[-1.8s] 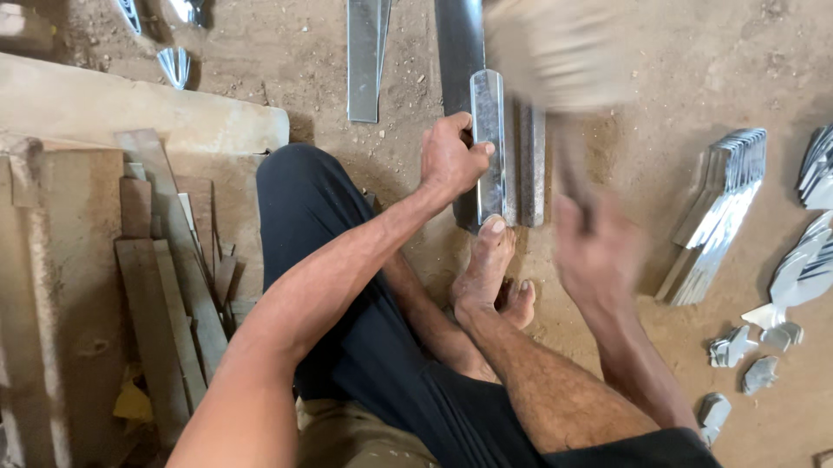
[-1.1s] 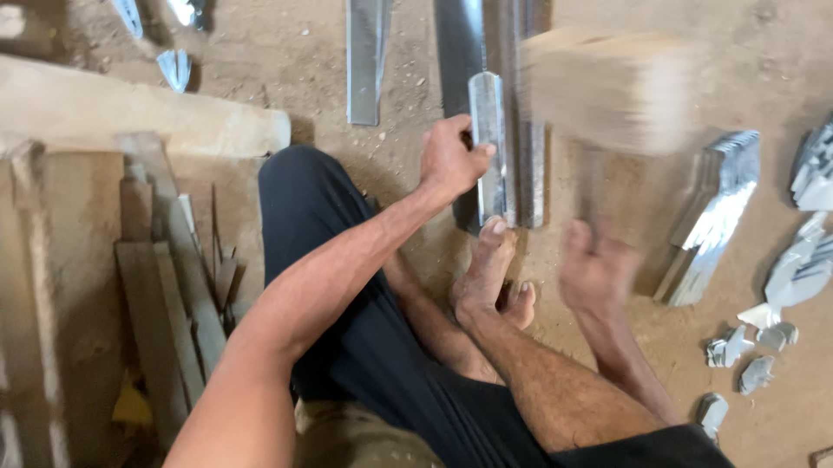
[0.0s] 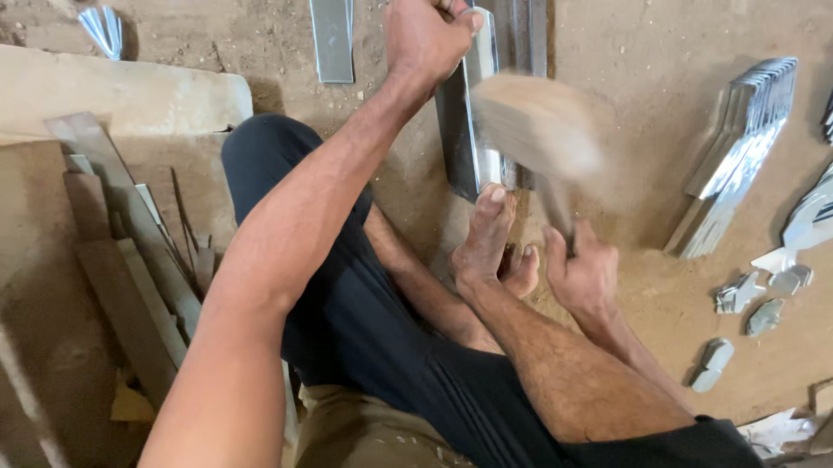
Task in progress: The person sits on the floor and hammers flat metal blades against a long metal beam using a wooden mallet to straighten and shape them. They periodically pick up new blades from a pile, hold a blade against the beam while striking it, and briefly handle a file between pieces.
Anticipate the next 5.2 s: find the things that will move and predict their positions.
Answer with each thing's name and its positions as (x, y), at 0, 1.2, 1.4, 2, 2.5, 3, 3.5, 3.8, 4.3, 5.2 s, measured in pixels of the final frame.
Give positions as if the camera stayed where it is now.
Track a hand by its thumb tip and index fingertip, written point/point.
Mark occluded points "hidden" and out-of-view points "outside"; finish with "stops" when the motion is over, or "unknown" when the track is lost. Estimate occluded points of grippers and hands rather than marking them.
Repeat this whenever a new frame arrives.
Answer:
wooden mallet: (544, 140) (738, 276) (653, 167) (600, 155) (600, 155) (568, 167) (587, 65) (554, 52) (780, 244) (809, 274)
shiny metal blade with folded edges: (482, 91) (474, 85) (475, 80) (527, 178) (551, 80) (404, 76) (424, 70) stops
left hand: (477, 16)/(461, 26) (473, 28)/(446, 32) (478, 16)/(452, 14) (511, 169)/(520, 157) (557, 73)/(572, 56) (399, 75)/(406, 59) (432, 68)/(460, 36) (427, 71)/(457, 40) (429, 69)/(459, 37) (429, 67)/(461, 33)
right hand: (572, 229)/(577, 231) (583, 240)/(581, 228) (589, 250)/(588, 250) (480, 160)/(494, 127) (472, 133)/(481, 115) (549, 218)/(568, 214) (575, 177)/(567, 177) (561, 164)/(543, 164) (686, 240)/(669, 210) (765, 266)/(718, 230)

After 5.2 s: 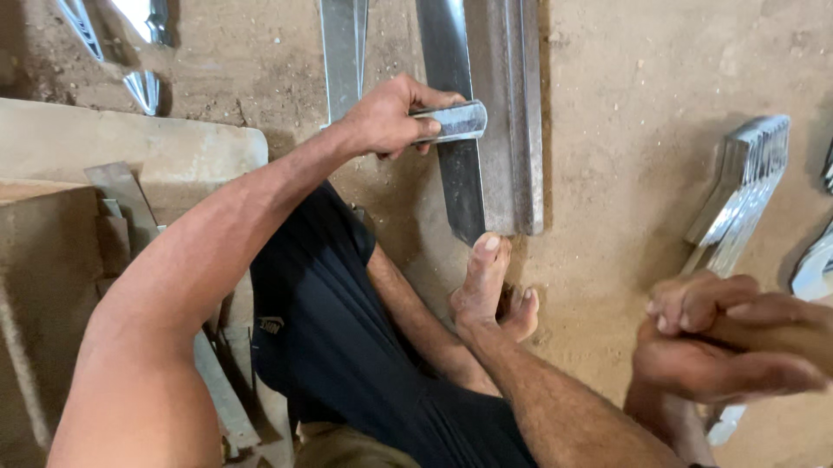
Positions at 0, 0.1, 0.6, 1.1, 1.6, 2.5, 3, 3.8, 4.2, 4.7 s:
wooden mallet: (787, 341) (769, 317) (619, 92) (760, 136) (648, 119) (648, 119) (648, 119) (500, 112) (546, 99) (558, 102)
shiny metal blade with folded edges: (432, 125) (431, 127) (432, 125) (430, 125) (471, 246) (463, 119) (463, 118) (446, 118) (458, 111) (467, 108)
left hand: (432, 126)/(462, 96) (433, 126)/(463, 98) (432, 127)/(460, 100) (434, 130)/(461, 101) (475, 248)/(488, 235) (431, 126)/(442, 110) (429, 125)/(449, 104) (433, 122)/(449, 97) (433, 116)/(445, 95) (441, 115)/(450, 103)
right hand: (750, 327)/(703, 290) (628, 259)/(596, 246) (592, 213)/(578, 224) (621, 218)/(584, 228) (548, 242)/(536, 228) (529, 103)/(524, 100) (578, 186)/(631, 172) (535, 234)/(552, 231) (565, 236)/(572, 246) (816, 302)/(808, 296)

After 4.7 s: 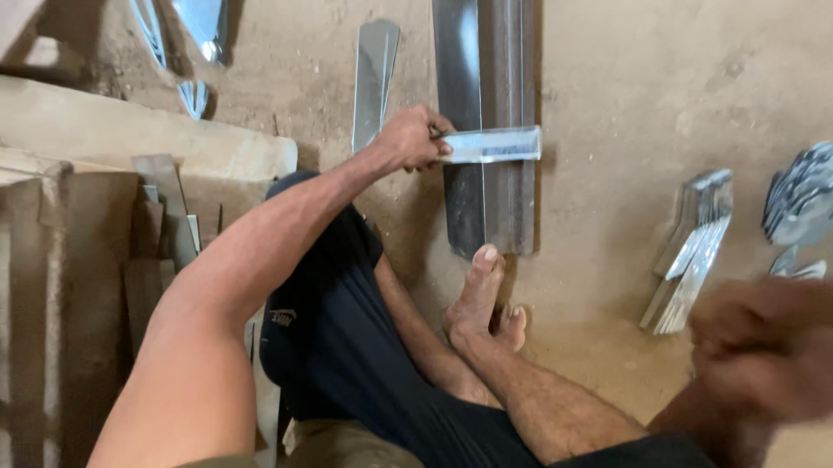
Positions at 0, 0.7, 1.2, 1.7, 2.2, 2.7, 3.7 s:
wooden mallet: (548, 146) (559, 152) (572, 150) (588, 174) stops
shiny metal blade with folded edges: (471, 146) (418, 154) (418, 152) (513, 252) (698, 298) hidden hidden
left hand: (449, 150)/(456, 140) (392, 159)/(391, 163) (387, 154)/(384, 160) (484, 274)/(498, 277) (425, 237)/(431, 231) (420, 241)/(427, 227) (468, 463)/(482, 409)
right hand: (753, 311)/(747, 306) (553, 247)/(541, 268) (547, 245)/(554, 267) (533, 251)/(532, 240) (680, 231)/(714, 229) (564, 313)/(598, 301) outside

